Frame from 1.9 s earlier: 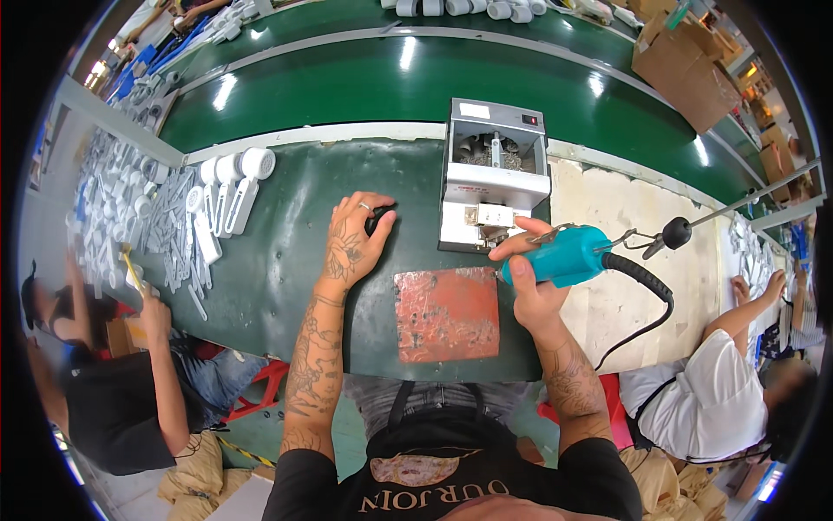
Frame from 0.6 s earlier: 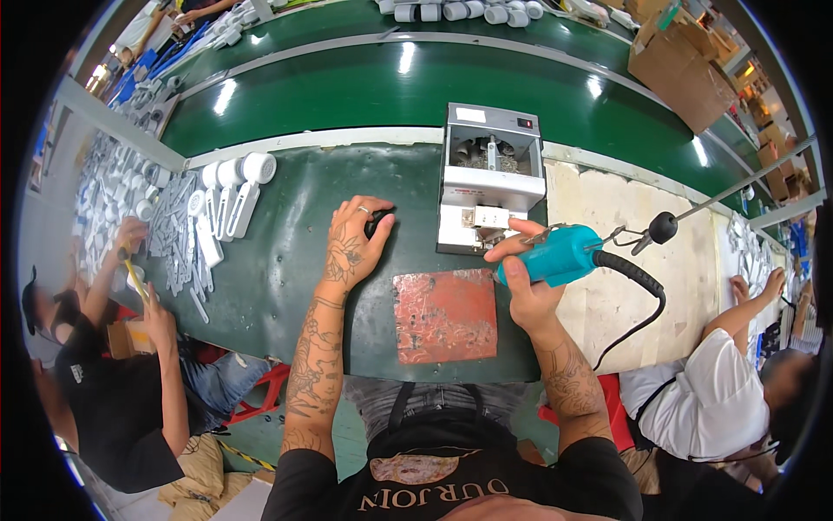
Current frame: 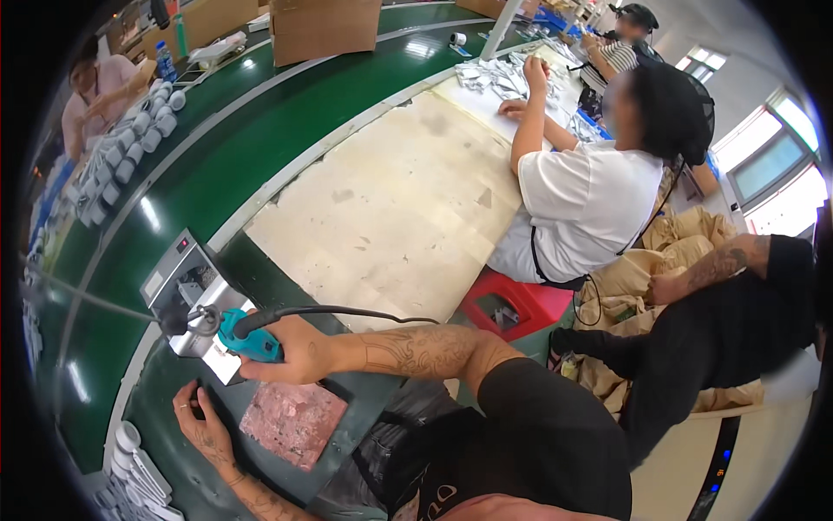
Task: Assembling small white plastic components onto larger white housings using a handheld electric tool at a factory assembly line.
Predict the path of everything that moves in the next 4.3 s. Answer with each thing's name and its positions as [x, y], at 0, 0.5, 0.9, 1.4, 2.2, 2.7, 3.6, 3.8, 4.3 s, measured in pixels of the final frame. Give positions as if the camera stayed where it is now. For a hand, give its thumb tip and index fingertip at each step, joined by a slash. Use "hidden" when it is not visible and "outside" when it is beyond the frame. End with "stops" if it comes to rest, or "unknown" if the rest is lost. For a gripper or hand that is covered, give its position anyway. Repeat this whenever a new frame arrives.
teal electric screwdriver: [247, 337] [288, 267] [276, 265] [266, 293] [272, 283] [279, 272] [274, 292] [272, 294] [272, 285]
right hand: [248, 375]/[239, 344] [261, 305]/[258, 304] [255, 289]/[261, 302] [249, 309]/[251, 313] [249, 313]/[247, 297] [257, 305]/[252, 280] [255, 330]/[242, 287] [252, 331]/[238, 290] [251, 318]/[243, 282]

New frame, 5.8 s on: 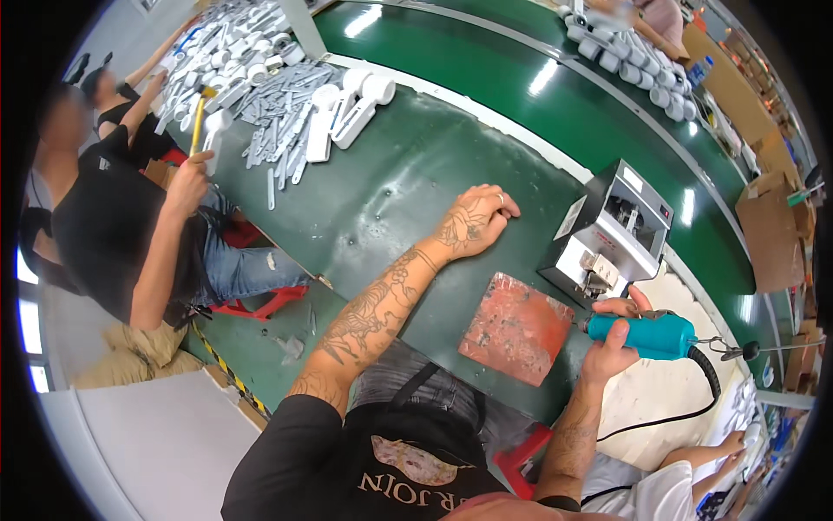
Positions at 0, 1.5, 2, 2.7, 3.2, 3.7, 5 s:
teal electric screwdriver: [644, 335] [641, 336] [640, 336] [640, 337] [638, 337] [639, 336] [626, 334]
right hand: [621, 324]/[635, 288] [619, 326]/[631, 290] [617, 326]/[631, 291] [616, 325]/[631, 290] [614, 324]/[631, 290] [615, 323]/[631, 290] [598, 323]/[614, 291]

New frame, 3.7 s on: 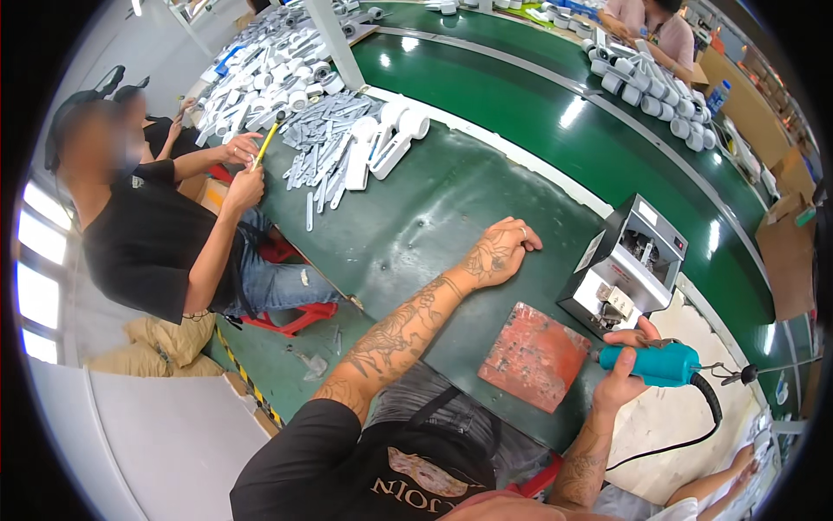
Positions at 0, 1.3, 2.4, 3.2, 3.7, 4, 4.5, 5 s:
teal electric screwdriver: [652, 362] [640, 360] [638, 355] [626, 469] [643, 465] [658, 464] [650, 412] [652, 412]
white plastic handheld fan housing: hidden hidden [699, 392] [684, 395] [632, 398] [579, 387] [569, 382] [571, 383]
left hand: [522, 246]/[536, 246] [517, 245]/[533, 246] [530, 234]/[531, 232] [681, 411]/[677, 374] [608, 392]/[619, 378] [560, 384]/[572, 368] [559, 390]/[558, 373] [557, 391]/[558, 374]
right hand: [628, 349]/[646, 317] [612, 348]/[630, 318] [607, 344]/[625, 312] [604, 456]/[629, 437] [619, 456]/[639, 437] [652, 478]/[642, 411] [639, 423]/[633, 361] [633, 421]/[629, 360]

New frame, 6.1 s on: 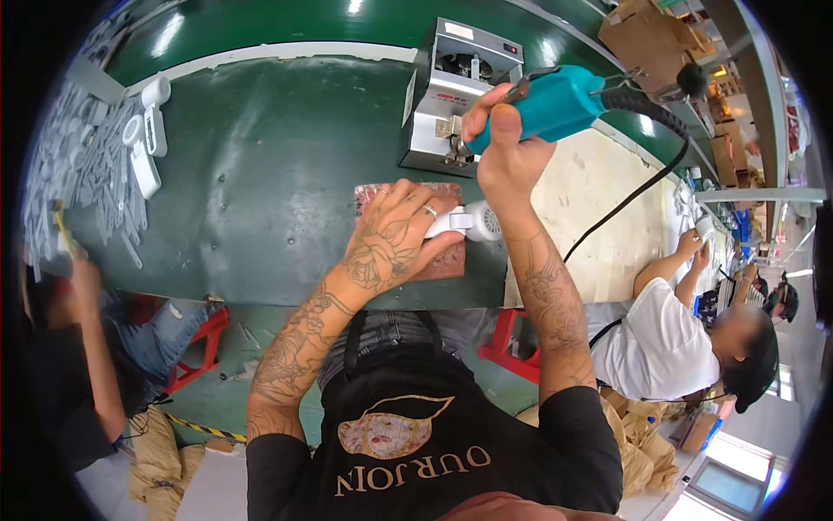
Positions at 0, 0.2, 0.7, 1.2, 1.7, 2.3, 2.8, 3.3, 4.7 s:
teal electric screwdriver: [543, 111] [543, 108] [559, 169] [551, 166] [556, 118] [575, 193] [573, 196] [573, 205] [568, 226]
left hand: [457, 238]/[451, 203] [457, 239]/[452, 203] [455, 238]/[448, 206] [454, 238]/[447, 205] [445, 225]/[455, 197] [445, 225]/[453, 198] [447, 238]/[457, 222] [446, 239]/[447, 230] [442, 234]/[442, 218]
right hand: [510, 109]/[490, 95] [502, 109]/[485, 103] [533, 176]/[498, 149] [510, 170]/[495, 167] [520, 107]/[501, 95] [558, 197]/[518, 165] [557, 208]/[511, 171] [578, 221]/[515, 172] [555, 242]/[516, 196]

